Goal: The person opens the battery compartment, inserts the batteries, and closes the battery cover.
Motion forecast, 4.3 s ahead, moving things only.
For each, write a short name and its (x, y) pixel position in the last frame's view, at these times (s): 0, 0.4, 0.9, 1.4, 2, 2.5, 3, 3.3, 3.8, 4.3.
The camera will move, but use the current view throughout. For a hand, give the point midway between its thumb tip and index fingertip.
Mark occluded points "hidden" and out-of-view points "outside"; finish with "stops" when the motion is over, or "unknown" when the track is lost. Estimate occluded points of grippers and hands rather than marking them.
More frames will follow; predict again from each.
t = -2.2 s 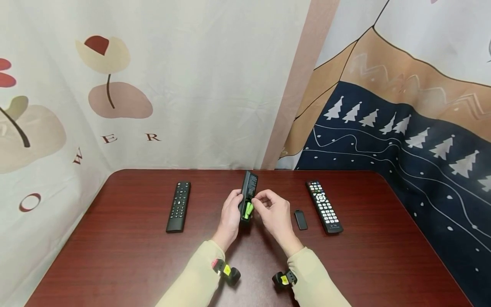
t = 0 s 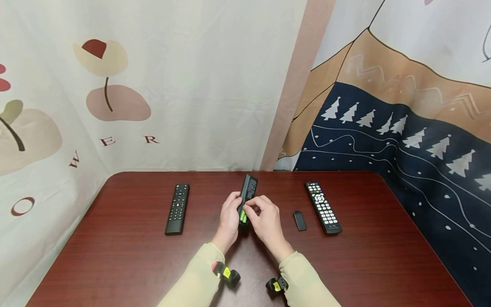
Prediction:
right hand: (238, 207) (237, 205) (237, 205) (236, 206) (241, 206) (246, 206) (252, 208) (257, 208) (266, 209) (277, 211)

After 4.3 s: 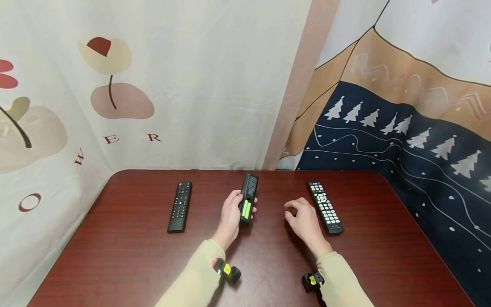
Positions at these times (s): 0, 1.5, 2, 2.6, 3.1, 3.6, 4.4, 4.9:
black battery cover: hidden (300, 214) (297, 212) (290, 210) (284, 210) (278, 212) (270, 211) (266, 210)
right hand: (279, 211) (291, 214) (287, 212) (281, 209) (275, 207) (270, 205) (262, 205) (258, 204)

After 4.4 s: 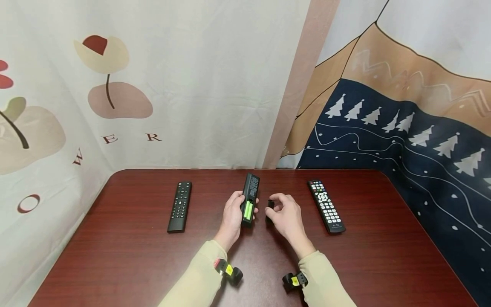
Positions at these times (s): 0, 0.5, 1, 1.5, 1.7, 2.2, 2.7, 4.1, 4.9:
black battery cover: (270, 211) (266, 210) (261, 209) (257, 208) (256, 208) (255, 208) (253, 209) (250, 212) (245, 210)
right hand: (262, 205) (258, 204) (253, 204) (250, 204) stops

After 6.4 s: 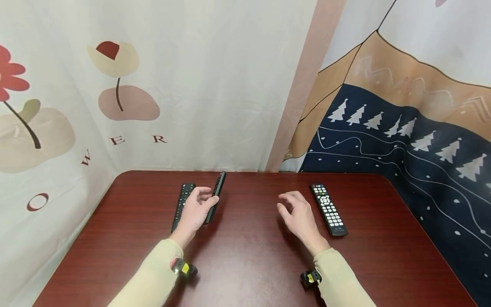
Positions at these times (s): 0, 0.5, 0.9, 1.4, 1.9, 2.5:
black remote control: (216, 197) (194, 197) (182, 196) (170, 197) (163, 199) (161, 201)
left hand: (207, 194) (188, 195) (174, 195) (162, 197) (155, 199) (153, 203)
right hand: (273, 201) (278, 200) (281, 200) (284, 199) (286, 200) (288, 199)

